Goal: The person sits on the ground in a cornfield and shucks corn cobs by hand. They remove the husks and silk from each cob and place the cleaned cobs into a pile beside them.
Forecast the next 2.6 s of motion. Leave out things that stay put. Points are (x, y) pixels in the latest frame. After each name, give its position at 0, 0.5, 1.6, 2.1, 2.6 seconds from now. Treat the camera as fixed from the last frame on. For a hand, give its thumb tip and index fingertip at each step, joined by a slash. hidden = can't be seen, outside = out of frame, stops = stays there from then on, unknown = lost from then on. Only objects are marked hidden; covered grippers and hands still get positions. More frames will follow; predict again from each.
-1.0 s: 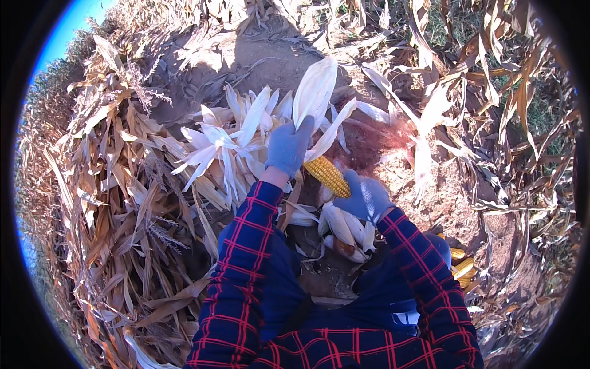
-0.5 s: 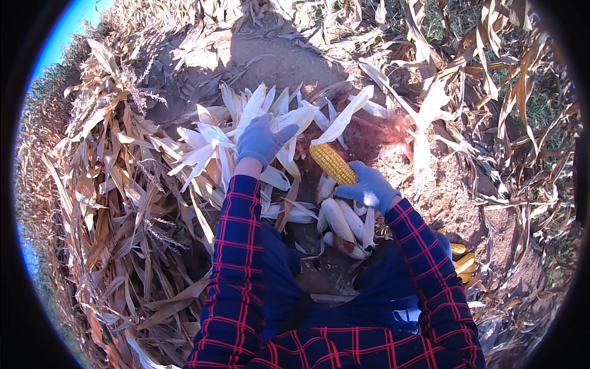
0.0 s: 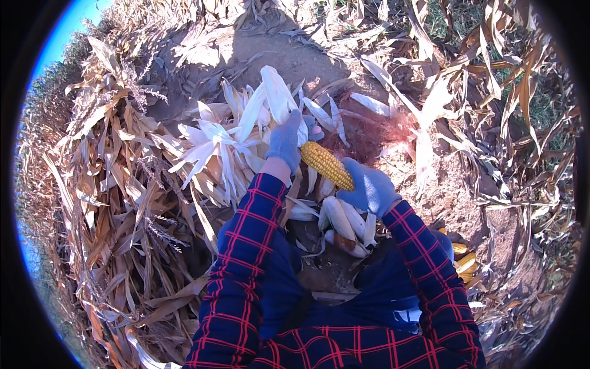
yellow corn cob: (327, 166) (319, 172) (342, 187) (418, 164) hidden
long pale husk leaf: (279, 98) (266, 95) (353, 164) hidden hidden
left hand: (298, 112)/(309, 119) (269, 103)/(279, 122) (340, 171)/(334, 171) (254, 128)/(223, 114) (227, 121)/(208, 114)
right hand: (341, 194)/(345, 163) (329, 202)/(334, 172) (363, 167)/(361, 164) (424, 189)/(434, 173) (482, 251)/(492, 247)

